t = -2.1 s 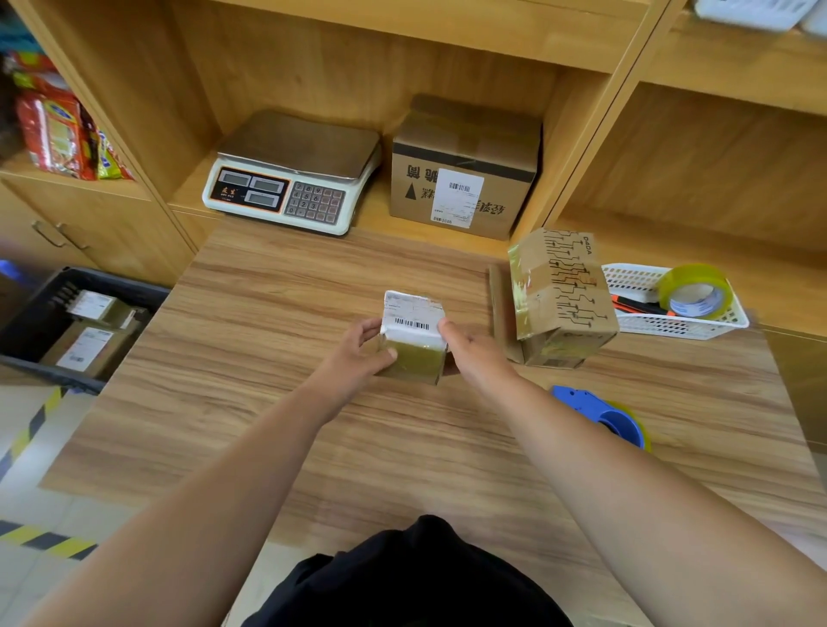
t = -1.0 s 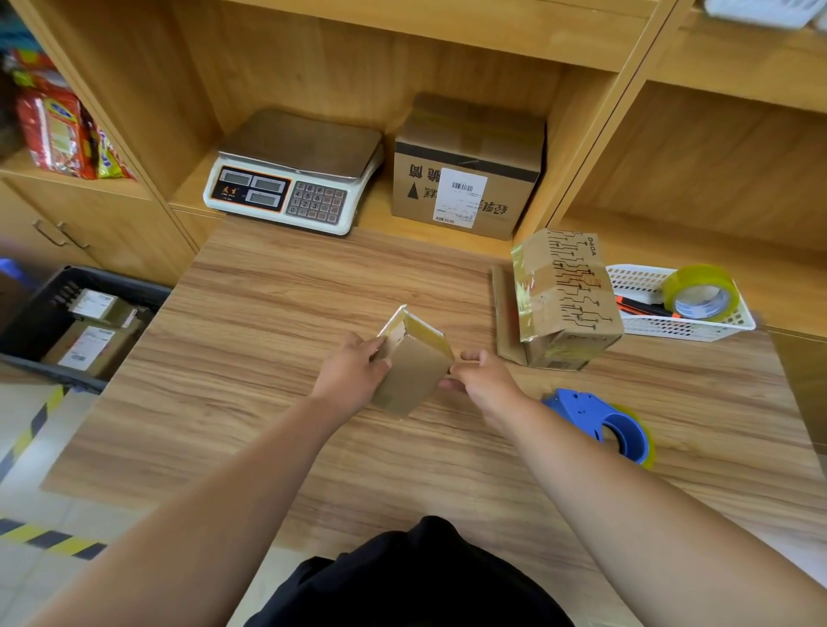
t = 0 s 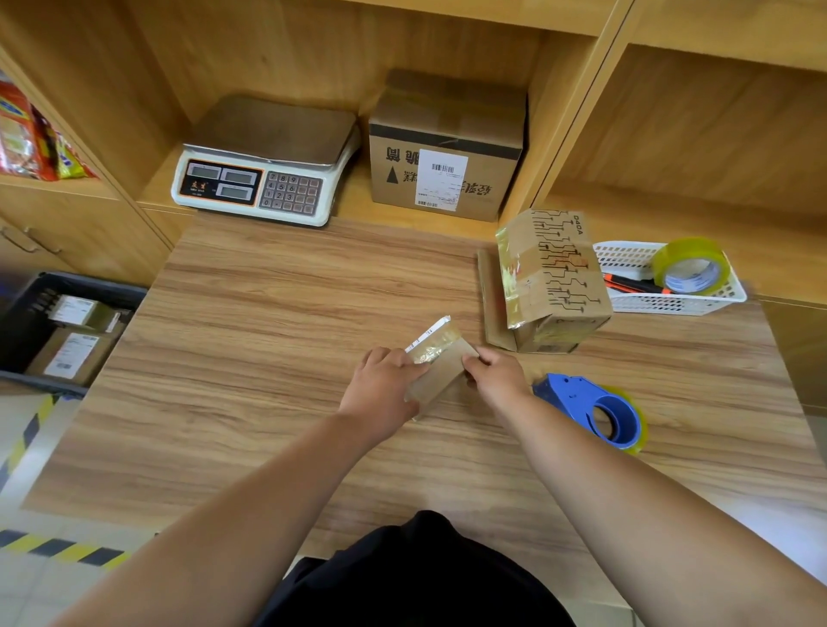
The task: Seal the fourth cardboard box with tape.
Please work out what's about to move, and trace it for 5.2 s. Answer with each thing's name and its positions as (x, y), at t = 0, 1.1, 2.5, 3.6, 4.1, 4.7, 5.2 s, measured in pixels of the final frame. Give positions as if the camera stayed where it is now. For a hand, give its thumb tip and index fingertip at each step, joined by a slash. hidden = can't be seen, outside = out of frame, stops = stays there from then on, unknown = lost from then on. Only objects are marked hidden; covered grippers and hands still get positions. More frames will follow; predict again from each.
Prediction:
small cardboard box with white label: (434, 365) (454, 365) (443, 381) stops
blue tape dispenser: (593, 411) (597, 410) (511, 365) (520, 369) (505, 368) (527, 390) (564, 421)
left hand: (424, 398)/(430, 353) (447, 358)/(452, 332) (453, 335)/(461, 340) (431, 312)/(440, 321) (460, 348)/(450, 370) (451, 327)/(461, 332) (418, 285)/(451, 326)
right hand: (465, 357)/(458, 349) (580, 425)/(596, 430) (520, 388)/(526, 363) (524, 368)/(555, 375) (510, 357)/(541, 380) (528, 389)/(561, 399) (507, 388)/(526, 376)

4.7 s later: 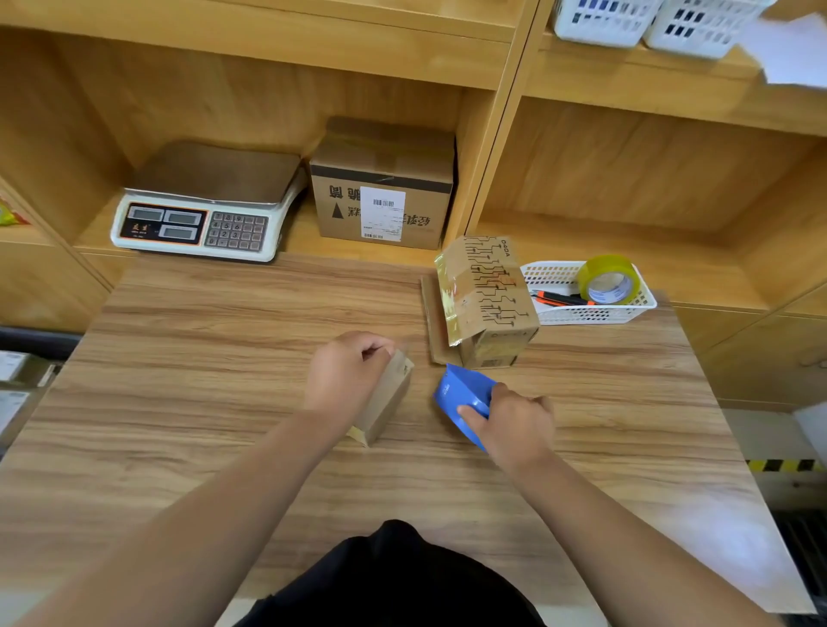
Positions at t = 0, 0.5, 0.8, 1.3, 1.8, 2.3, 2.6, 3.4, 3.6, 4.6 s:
blue tape dispenser: (467, 401) (500, 427) (512, 418) stops
strip of clear tape: hidden (396, 347) (396, 346) (410, 348) (432, 343) (407, 357) (389, 369) (388, 378) (390, 379) (398, 384)
left hand: (385, 345)/(395, 350) (349, 307)/(383, 344) (349, 308)/(385, 344) (358, 315)/(391, 338) (376, 380)/(374, 365) (370, 399)/(363, 389) (366, 401)/(358, 391) (366, 403)/(356, 393) (366, 403)/(356, 394) (366, 413)/(372, 395)
right hand: (466, 400)/(497, 406) (445, 400)/(463, 387) (410, 355)/(410, 347) (426, 344)/(428, 349) (451, 340)/(451, 342) (429, 357)/(432, 360) (410, 366)/(414, 369) (409, 375)/(416, 375) (411, 377)/(419, 377) (418, 382)/(422, 383)

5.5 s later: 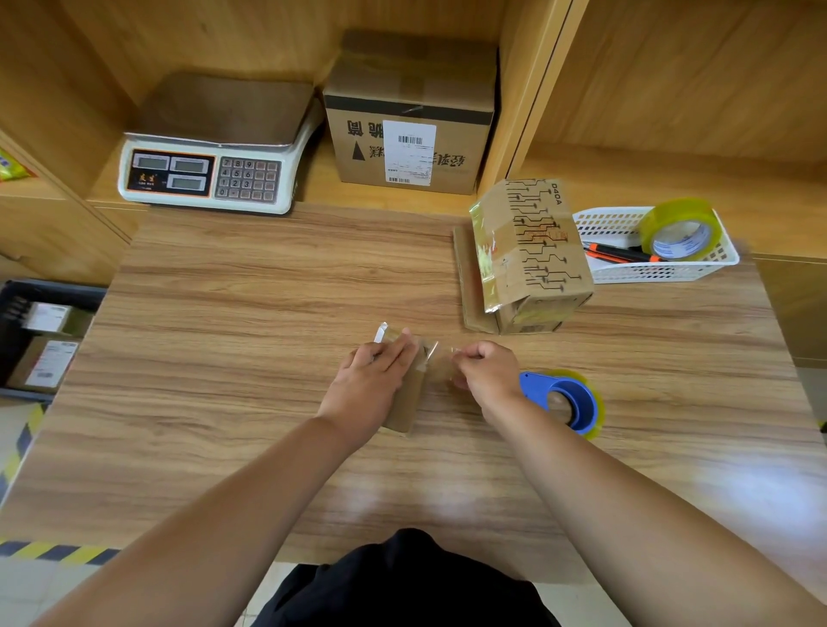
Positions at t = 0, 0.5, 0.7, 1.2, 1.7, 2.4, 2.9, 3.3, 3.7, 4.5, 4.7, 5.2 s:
strip of clear tape: (434, 358) (449, 351) (436, 352) (427, 353) (416, 351) (421, 355) (423, 357) (434, 360) (436, 360) (429, 359) hidden hidden
left hand: (395, 386)/(409, 338) (391, 381)/(388, 344) (389, 383)/(387, 358) (392, 382)/(392, 348) (391, 375)/(396, 358) (393, 379)/(397, 357) (395, 376)/(394, 335) (391, 379)/(417, 341) (379, 403)/(409, 357) (385, 381)/(414, 341) (385, 376)/(411, 336) (401, 370)/(405, 330)
right hand: (453, 354)/(453, 357) (464, 343)/(463, 346) (446, 345)/(448, 350) (445, 335)/(450, 339) (441, 338)/(444, 345) (452, 350)/(448, 353) (454, 351)/(450, 353) (452, 352)/(448, 354) (452, 355)/(449, 356) (436, 350)/(442, 350) (445, 360)/(460, 340) (423, 333)/(408, 340)

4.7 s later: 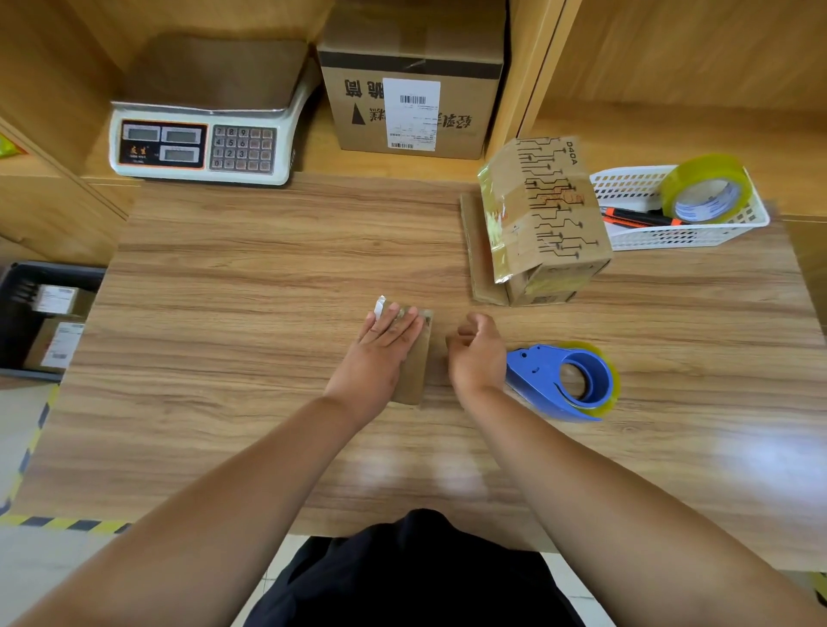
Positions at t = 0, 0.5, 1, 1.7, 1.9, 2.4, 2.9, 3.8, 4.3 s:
blue tape dispenser: (561, 380) (561, 380) (561, 380) (551, 392) (547, 391) (547, 390) (553, 394) stops
left hand: (392, 351)/(418, 309) (408, 344)/(411, 303) (424, 354)/(416, 300) (391, 359)/(376, 311) (390, 365)/(362, 325) (388, 355)/(342, 311) (389, 324)/(393, 326) (365, 323)/(380, 326) (370, 317)/(359, 295)
right hand: (454, 334)/(469, 313) (430, 306)/(415, 314) (424, 326)/(414, 321) (529, 422)/(546, 380) (532, 394)/(562, 351) (524, 386)/(550, 351) (407, 395)/(425, 331) (512, 424)/(533, 376) (564, 395)/(567, 364)

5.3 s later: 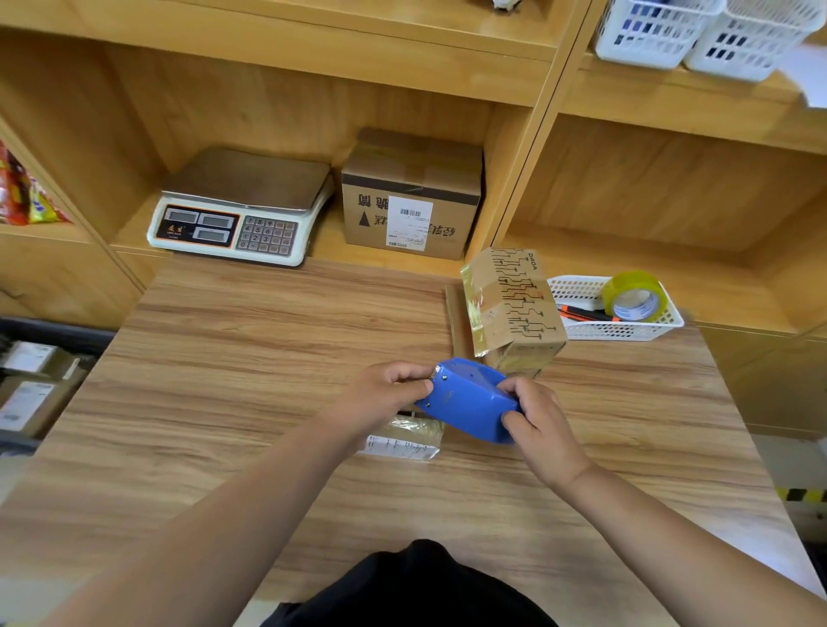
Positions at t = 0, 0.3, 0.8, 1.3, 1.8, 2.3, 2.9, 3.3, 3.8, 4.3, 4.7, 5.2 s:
blue tape dispenser: (468, 399) (460, 400) (443, 403) (452, 411) (455, 409) (433, 405) (429, 404) (428, 404) (429, 404) (432, 407) (434, 407) (440, 405)
left hand: (431, 381)/(441, 373) (399, 349)/(430, 370) (398, 369)/(403, 374) (355, 367)/(356, 374) (338, 387)/(331, 400) (329, 391)/(327, 403) (325, 392)/(327, 403) (334, 402)/(335, 410) (346, 401)/(348, 406) (336, 409)/(341, 401) (359, 388)/(356, 396) (406, 446)/(404, 373)
right hand: (508, 414)/(491, 404) (502, 411)/(486, 403) (448, 449)/(469, 385) (469, 445)/(468, 394) (471, 436)/(456, 370) (451, 433)/(440, 374) stops

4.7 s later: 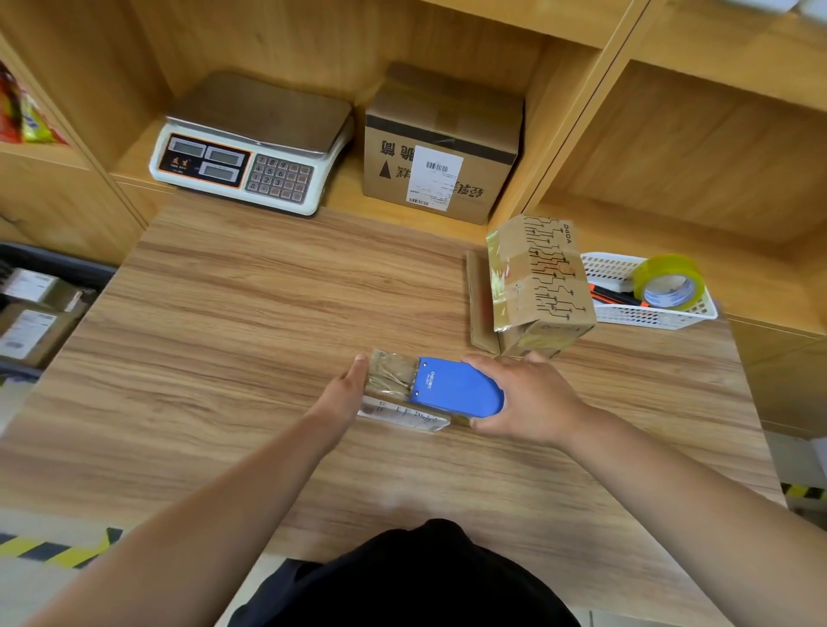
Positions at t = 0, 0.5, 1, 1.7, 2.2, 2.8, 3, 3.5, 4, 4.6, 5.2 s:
small cardboard box with white label: (398, 392) (411, 399) (415, 394) (413, 395) (395, 389) (425, 378) (406, 387) (398, 391) (399, 386) (402, 386) (433, 394)
blue tape dispenser: (457, 388) (458, 388) (510, 393) (512, 405) (498, 404) (504, 369) (472, 374) (454, 369) (485, 373) (514, 390) (496, 394)
left hand: (372, 355)/(367, 362) (416, 419)/(419, 343) (420, 416)/(420, 345) (423, 415)/(421, 343) (455, 428)/(461, 350) (434, 411)/(434, 339) (411, 422)/(408, 344) (408, 407)/(406, 331) (405, 408)/(407, 335) (409, 413)/(408, 339) (455, 423)/(462, 341)
right hand: (466, 419)/(459, 355) (469, 416)/(462, 355) (521, 422)/(508, 355) (524, 428)/(510, 371) (511, 425)/(500, 369) (518, 401)/(502, 335) (486, 406)/(471, 343) (465, 400)/(452, 331) (500, 401)/(478, 332) (528, 415)/(508, 352) (508, 421)/(494, 355)

